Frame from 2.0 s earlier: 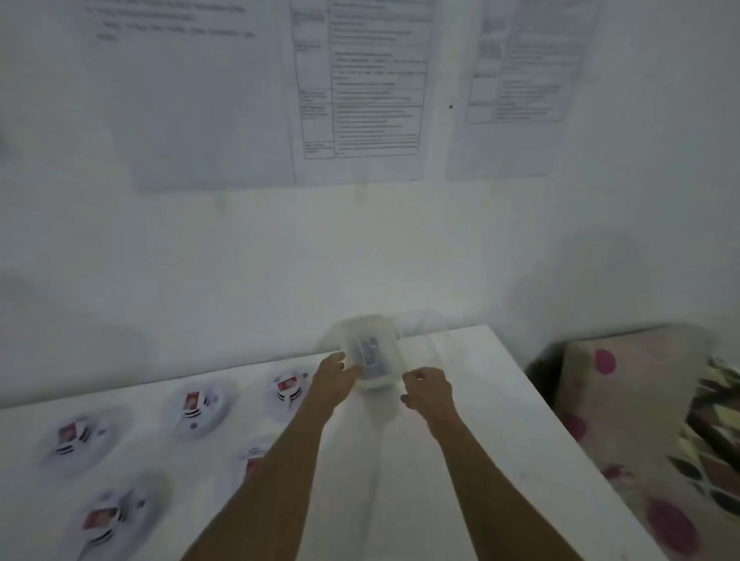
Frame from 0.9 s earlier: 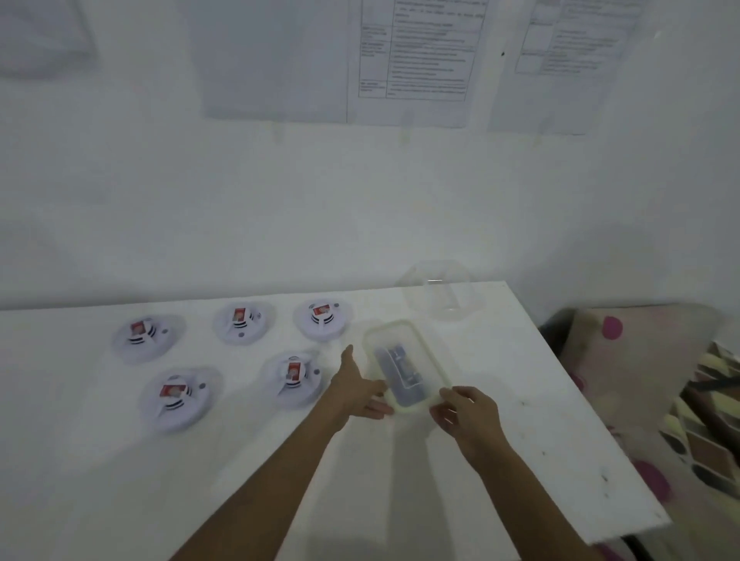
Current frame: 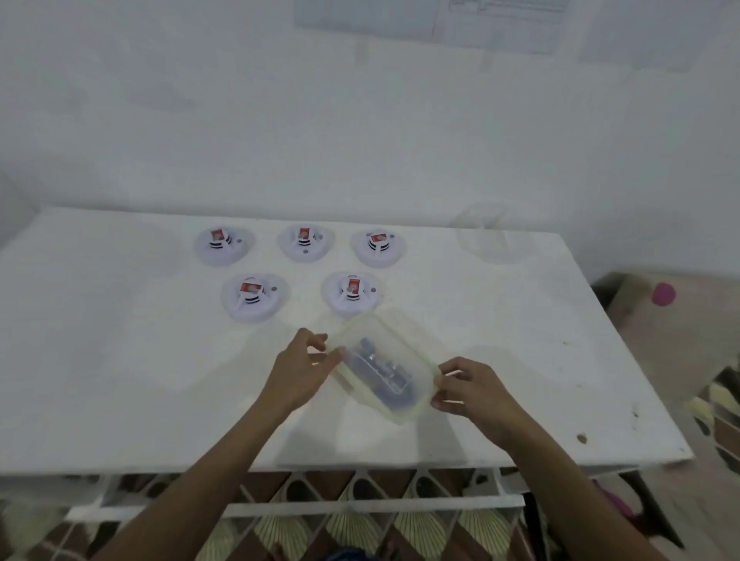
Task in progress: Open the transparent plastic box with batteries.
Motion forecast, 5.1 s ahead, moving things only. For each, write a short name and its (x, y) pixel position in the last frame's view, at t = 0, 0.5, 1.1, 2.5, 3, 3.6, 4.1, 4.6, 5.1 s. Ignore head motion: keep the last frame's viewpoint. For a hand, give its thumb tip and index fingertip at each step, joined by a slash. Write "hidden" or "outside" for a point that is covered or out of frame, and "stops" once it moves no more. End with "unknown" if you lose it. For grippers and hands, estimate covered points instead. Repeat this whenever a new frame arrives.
transparent plastic box with batteries: (383, 371) (324, 385) (322, 392) (328, 385) (329, 391) (330, 389) (322, 401) stops
clear lid with green rim: (384, 364) (333, 378) (332, 383) (341, 379) (339, 386) (339, 387) (340, 375) (343, 337) (362, 355)
left hand: (343, 348)/(325, 351) (287, 378)/(285, 377) (282, 369)/(283, 385) (288, 357)/(284, 332) (312, 384)/(315, 380) (319, 388)/(320, 390) (292, 361)/(294, 369) (279, 332)/(294, 331) (292, 348)/(293, 324)
right hand: (435, 381)/(433, 383) (382, 349)/(369, 347) (378, 378)/(374, 382) (358, 365)/(369, 351) (362, 375)/(368, 389) (357, 374)/(371, 382) (381, 349)/(386, 371) (399, 329)/(391, 337) (383, 354)/(388, 332)

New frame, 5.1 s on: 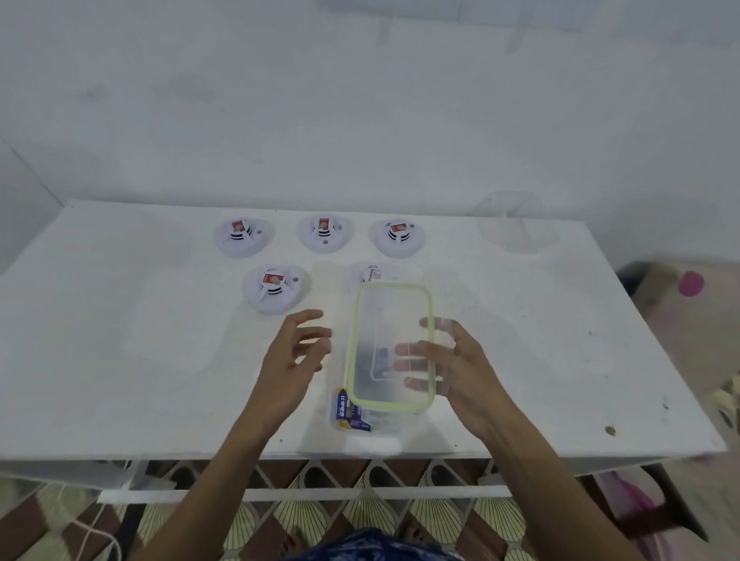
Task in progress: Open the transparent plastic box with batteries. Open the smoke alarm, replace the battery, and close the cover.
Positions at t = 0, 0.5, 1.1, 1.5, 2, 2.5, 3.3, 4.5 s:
transparent plastic box with batteries: (364, 399) (386, 377) (488, 294) (495, 245) (487, 232) (481, 229) stops
clear lid with green rim: (392, 346) (452, 338) (588, 266) (604, 223) (605, 216) (579, 230) (596, 213) (566, 225)
left hand: (322, 338)/(322, 315) (358, 357)/(357, 340) (450, 283)/(438, 271) (459, 238)/(450, 234) (454, 224)/(447, 223) (451, 220)/(443, 215) (451, 208)/(447, 205) (362, 281)/(355, 290)
right hand: (414, 345)/(417, 323) (471, 337)/(469, 318) (600, 264)/(597, 252) (613, 226)/(609, 218) (622, 220)/(608, 223) (601, 234)/(595, 232) (591, 210)/(593, 198) (395, 287)/(391, 280)

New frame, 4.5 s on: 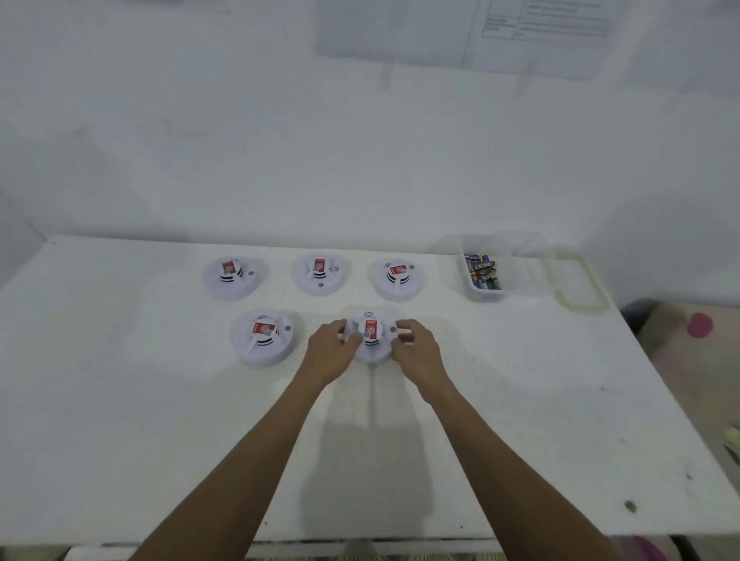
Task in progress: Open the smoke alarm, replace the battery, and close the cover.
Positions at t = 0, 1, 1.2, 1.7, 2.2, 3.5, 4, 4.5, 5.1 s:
round white smoke alarm: (371, 335) (346, 371) (356, 375) (350, 382) (363, 368) (342, 338) (343, 339) (347, 343) (348, 347)
white smoke alarm cover plate: hidden (355, 372) (364, 378) (359, 388) (375, 372) (416, 400) (414, 401) (418, 410) (418, 410)
black AA battery: hidden hidden hidden hidden hidden (346, 346) (348, 347) (348, 350) (361, 353)
left hand: (359, 335)/(352, 345) (316, 335)/(365, 327) (325, 342)/(374, 333) (324, 350)/(368, 343) (332, 342)/(379, 328) (324, 307)/(360, 301) (327, 310)/(363, 304) (322, 315)/(365, 313) (326, 314)/(365, 318)
right hand: (394, 339)/(390, 329) (355, 389)/(363, 357) (338, 398)/(377, 346) (326, 401)/(372, 343) (340, 387)/(387, 328) (421, 391)/(419, 401) (422, 379)/(431, 376) (354, 358)/(345, 346) (351, 359)/(342, 350)

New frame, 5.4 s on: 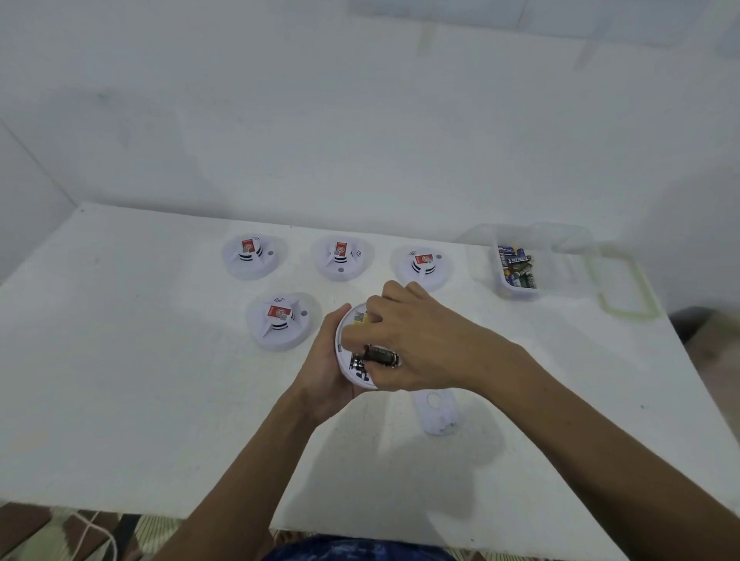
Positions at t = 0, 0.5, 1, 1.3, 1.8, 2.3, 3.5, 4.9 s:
round white smoke alarm: (368, 345) (355, 326) (348, 314) (348, 312) (346, 311) (346, 314) (438, 304) (505, 286)
black AA battery: (382, 356) (371, 306) hidden hidden hidden hidden (584, 238) (569, 274)
black AA battery: (360, 365) (354, 346) (357, 334) (355, 333) (356, 333) (356, 334) (591, 243) (566, 276)
left hand: (347, 308)/(386, 317) (333, 295)/(372, 300) (315, 290)/(359, 278) (313, 291)/(350, 275) (314, 293)/(340, 270) (314, 284)/(339, 268) (413, 281)/(440, 265) (502, 260)/(493, 255)
right hand: (368, 358)/(358, 349) (367, 318)/(357, 300) (390, 317)/(383, 326) (373, 319)/(377, 319) (367, 316)/(377, 315) (355, 325)/(377, 325) (560, 246)/(567, 239) (576, 235)/(568, 234)

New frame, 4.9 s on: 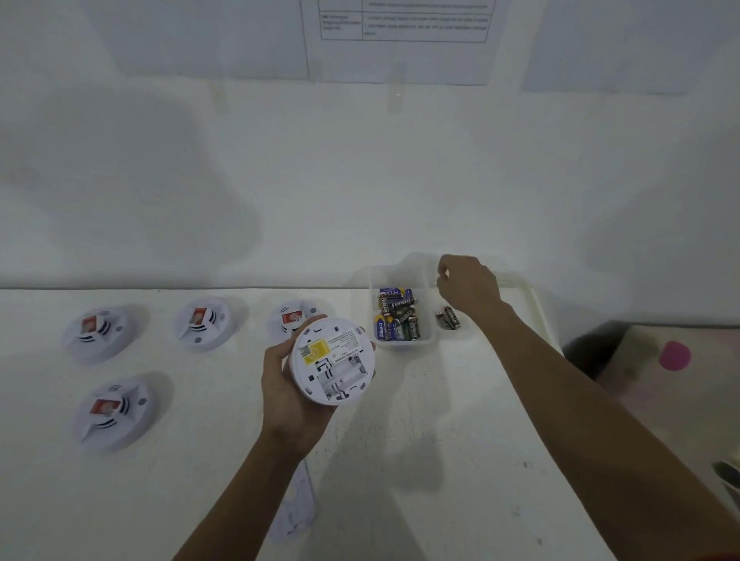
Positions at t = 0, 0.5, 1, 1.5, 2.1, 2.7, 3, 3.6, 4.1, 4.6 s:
round white smoke alarm: (332, 361) (324, 364) (320, 366) (313, 366) (299, 365) (228, 393) (168, 414) (122, 429) (108, 432) (116, 429)
dark AA battery: hidden hidden hidden hidden (395, 284) (226, 394) (171, 416) (123, 434) (93, 442) (115, 438)
dark AA battery: hidden hidden hidden hidden (411, 282) (282, 391) hidden hidden hidden (105, 426)
left hand: (308, 340)/(334, 319) (298, 343)/(326, 321) (298, 346)/(328, 322) (291, 346)/(320, 323) (271, 346)/(310, 321) (191, 375)/(235, 347) (134, 391)/(182, 370) (104, 386)/(121, 395) (85, 394)/(112, 393) (91, 394)/(110, 390)
right hand: (449, 275)/(444, 274) (397, 317)/(409, 313) (401, 289)/(405, 292) (418, 299)/(412, 297) (396, 285)/(393, 280) (234, 390)/(226, 373) (172, 420)/(159, 401) (133, 435)/(113, 428) (118, 448)/(93, 434) (82, 440)/(90, 409)

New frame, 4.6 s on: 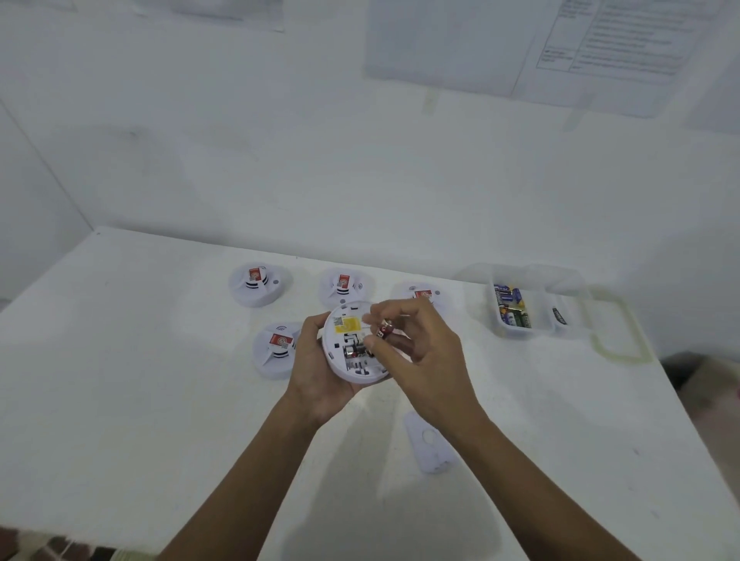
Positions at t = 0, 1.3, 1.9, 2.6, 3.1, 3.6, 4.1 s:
round white smoke alarm: (360, 342) (354, 323) (353, 326) (364, 351) (358, 354) (360, 352) (364, 351)
white smoke alarm cover plate: (430, 440) (430, 440) (430, 440) (422, 423) (443, 382) (391, 356) (368, 349)
dark AA battery: (358, 349) (362, 331) (358, 337) (368, 362) (362, 364) (358, 361) hidden
dark AA battery: (387, 330) (368, 345) (362, 349) (369, 374) (364, 376) (359, 374) hidden
left hand: (333, 314)/(368, 309) (323, 300)/(365, 289) (326, 304)/(367, 290) (341, 326)/(383, 319) (336, 328)/(378, 320) (337, 325)/(372, 322) (334, 324)/(369, 321)
right hand: (367, 338)/(379, 316) (363, 344)/(381, 335) (419, 346)/(417, 331) (406, 427)/(440, 406) (431, 383)/(444, 390) (364, 373)/(391, 337) (345, 367)/(369, 335)

